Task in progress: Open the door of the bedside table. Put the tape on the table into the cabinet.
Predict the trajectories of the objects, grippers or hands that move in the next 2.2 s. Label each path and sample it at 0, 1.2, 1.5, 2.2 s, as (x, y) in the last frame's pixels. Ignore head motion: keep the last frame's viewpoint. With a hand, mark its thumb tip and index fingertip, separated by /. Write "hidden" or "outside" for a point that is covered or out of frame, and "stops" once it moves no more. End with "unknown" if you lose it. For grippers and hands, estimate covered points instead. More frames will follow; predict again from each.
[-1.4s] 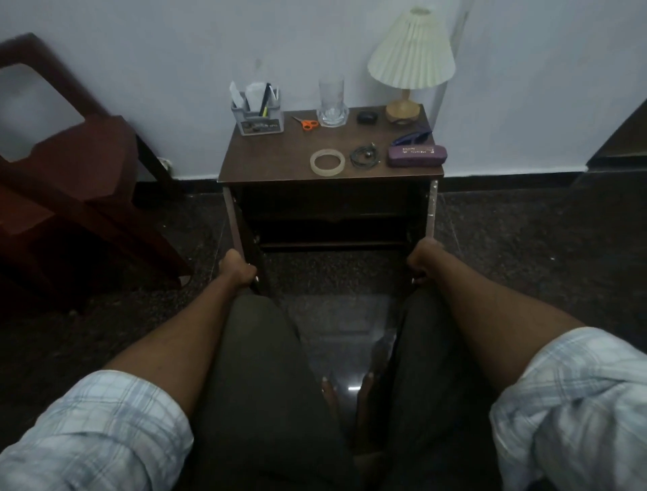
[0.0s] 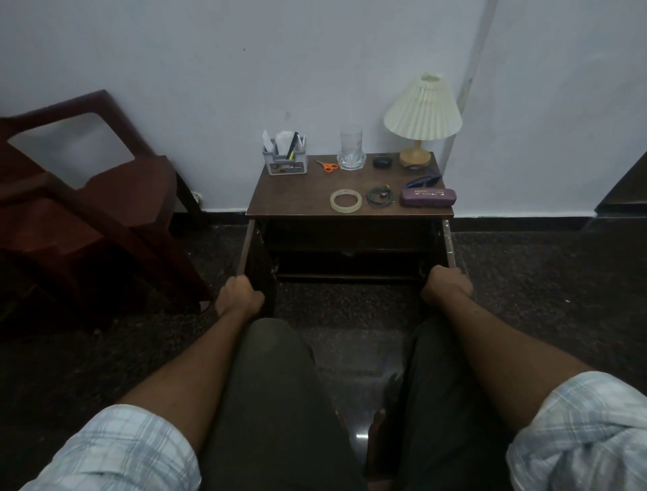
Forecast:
dark brown cabinet door: (444, 258) (416, 212) stops
roll of tape: (346, 200) (346, 200) (345, 200) (325, 225)
left hand: (257, 294)/(248, 286) (329, 208)/(321, 200) (336, 201)/(333, 201) (313, 230)/(309, 226)
right hand: (431, 292)/(437, 283) (349, 201)/(362, 201) (352, 202)/(360, 206) (338, 225)/(343, 221)

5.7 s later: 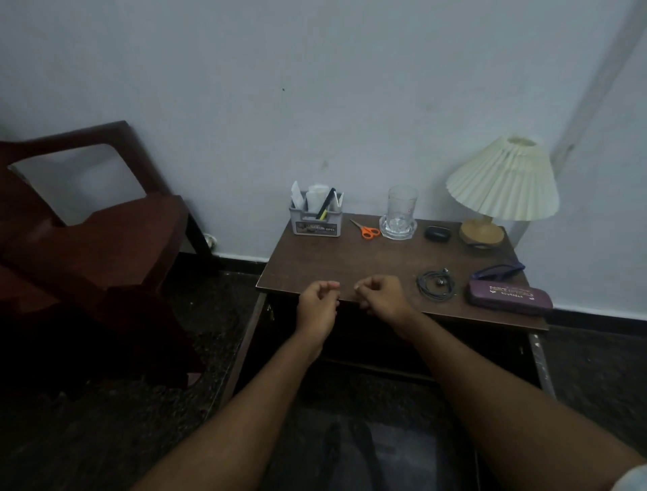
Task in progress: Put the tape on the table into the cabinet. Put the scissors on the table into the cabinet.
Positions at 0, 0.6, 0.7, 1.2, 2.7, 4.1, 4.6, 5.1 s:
orange-handled scissors: (366, 231) (366, 231) (362, 230) (363, 231) (352, 349) hidden hidden hidden
left hand: (335, 292)/(340, 285) (346, 262)/(348, 257) (349, 259)/(350, 253) (348, 256)/(351, 253) (341, 345)/(345, 344) (333, 318)/(331, 311) (333, 317)/(332, 312) (342, 321)/(345, 318)
right hand: (360, 287)/(355, 291) (363, 245)/(368, 237) (364, 239)/(370, 232) (363, 238)/(370, 234) (359, 360)/(361, 352) unknown

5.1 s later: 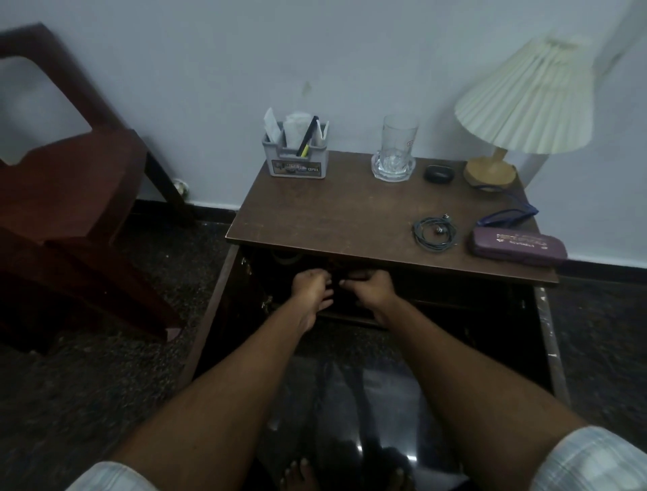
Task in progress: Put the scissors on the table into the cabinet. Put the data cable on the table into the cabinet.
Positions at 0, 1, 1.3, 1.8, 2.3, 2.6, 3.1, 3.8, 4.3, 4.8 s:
coiled dark data cable: (435, 232) (435, 232) (436, 232) (431, 238) (423, 264) (418, 278) (406, 309) (388, 286) hidden hidden
left hand: (327, 276)/(330, 273) (396, 264)/(407, 261) (422, 233)/(417, 217) (423, 234)/(418, 237) (416, 251)/(416, 256) (409, 281)/(411, 274) (396, 309)/(399, 303) (377, 286)/(370, 277) (371, 259)/(360, 255) (373, 268)/(368, 265)
right hand: (342, 284)/(349, 283) (442, 250)/(450, 248) (440, 239)/(455, 241) (441, 242)/(451, 242) (447, 257)/(435, 273) (429, 261)/(419, 266) (412, 299)/(406, 296) (390, 273)/(383, 271) (385, 265)/(386, 261) (394, 265)/(396, 264)

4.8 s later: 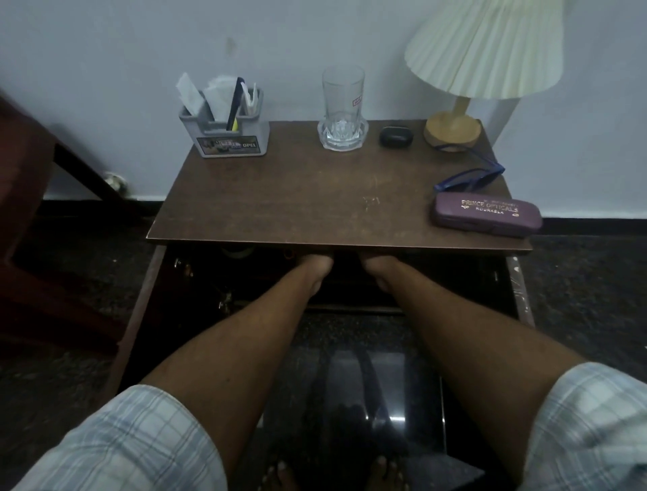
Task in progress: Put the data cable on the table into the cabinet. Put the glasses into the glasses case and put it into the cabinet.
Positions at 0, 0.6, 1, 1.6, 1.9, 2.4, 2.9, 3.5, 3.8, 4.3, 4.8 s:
blue glasses: (469, 178) (469, 178) (469, 178) (469, 178) (467, 179) (424, 167) (343, 175) (333, 200) (326, 211) stops
left hand: (333, 252)/(328, 249) (362, 264)/(371, 265) (420, 230)/(436, 231) (437, 181)/(443, 174) (437, 188)/(441, 181) (389, 168)/(386, 160) (302, 170)/(299, 164) (292, 202)/(296, 197) (293, 210)/(293, 202) (295, 193)/(300, 183) (439, 221)/(427, 196)
right hand: (356, 247)/(359, 244) (367, 271)/(363, 276) (441, 234)/(433, 239) (508, 158)/(508, 159) (493, 164)/(495, 169) (463, 153)/(465, 161) (377, 175)/(377, 169) (368, 195)/(367, 198) (358, 204)/(359, 209) (377, 193)/(381, 189) (478, 219)/(484, 195)

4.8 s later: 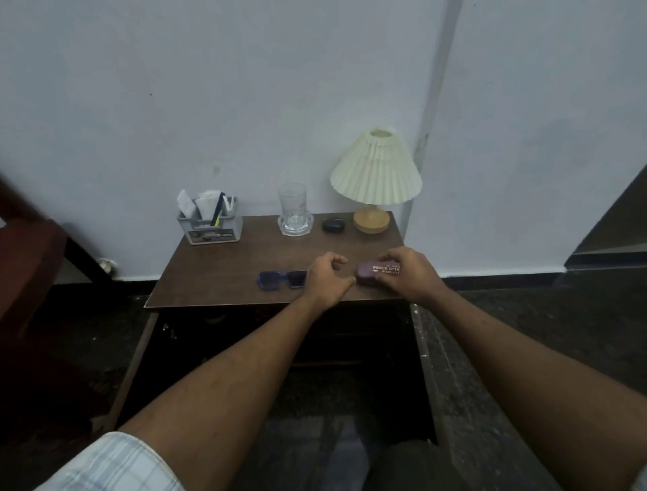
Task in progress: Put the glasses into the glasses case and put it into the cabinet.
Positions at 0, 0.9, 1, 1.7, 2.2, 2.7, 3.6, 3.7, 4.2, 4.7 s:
blue glasses: (283, 279) (283, 279) (283, 279) (283, 279) (283, 279) (283, 279) (278, 278) (279, 279) (276, 269) (263, 303)
purple glasses case: (385, 272) (381, 270) (379, 269) (321, 268) (252, 299) (254, 330) (269, 327) stops
left hand: (353, 280)/(345, 264) (377, 283)/(362, 256) (374, 283)/(358, 256) (320, 280)/(306, 261) (255, 311)/(243, 290) (258, 345)/(247, 311) (262, 352)/(247, 306) (261, 353)/(245, 309) (261, 352)/(240, 304) (259, 355)/(240, 303)
right hand: (376, 277)/(380, 261) (386, 280)/(387, 259) (384, 280)/(384, 260) (330, 278)/(332, 259) (266, 307)/(266, 288) (268, 323)/(268, 314) (280, 278)/(280, 261) (282, 280)/(280, 267) (279, 271)/(277, 266) (269, 307)/(264, 299)

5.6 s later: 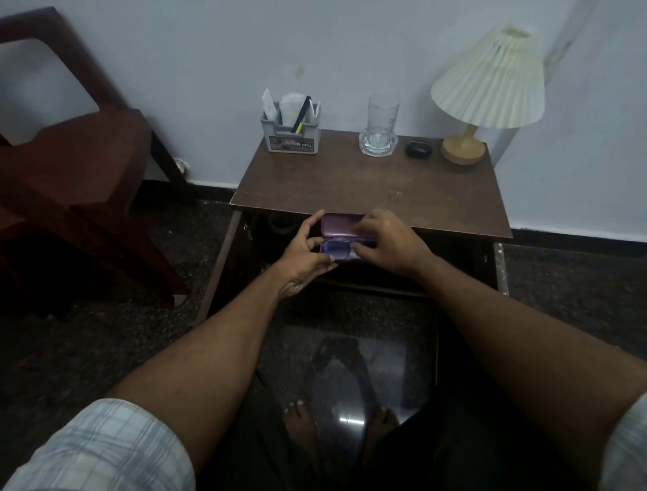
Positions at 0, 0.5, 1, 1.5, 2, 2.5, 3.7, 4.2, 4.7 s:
purple glasses case: (351, 238) (357, 237) (351, 242) (351, 246) (357, 243) (379, 260) hidden hidden (414, 243)
left hand: (335, 265)/(328, 215) (334, 259)/(326, 217) (330, 254)/(332, 231) (330, 244)/(331, 232) (329, 233)/(330, 233) (353, 259)/(351, 249) (386, 251)/(374, 250) (388, 248)/(380, 248) (357, 257)/(358, 255)
right hand: (355, 245)/(354, 230) (390, 210)/(379, 224) (381, 237)/(378, 233) (372, 245)/(376, 238) (380, 233)/(379, 240) (406, 253)/(407, 253) (423, 236)/(432, 236) (426, 235)/(434, 232) (414, 264)/(420, 254)

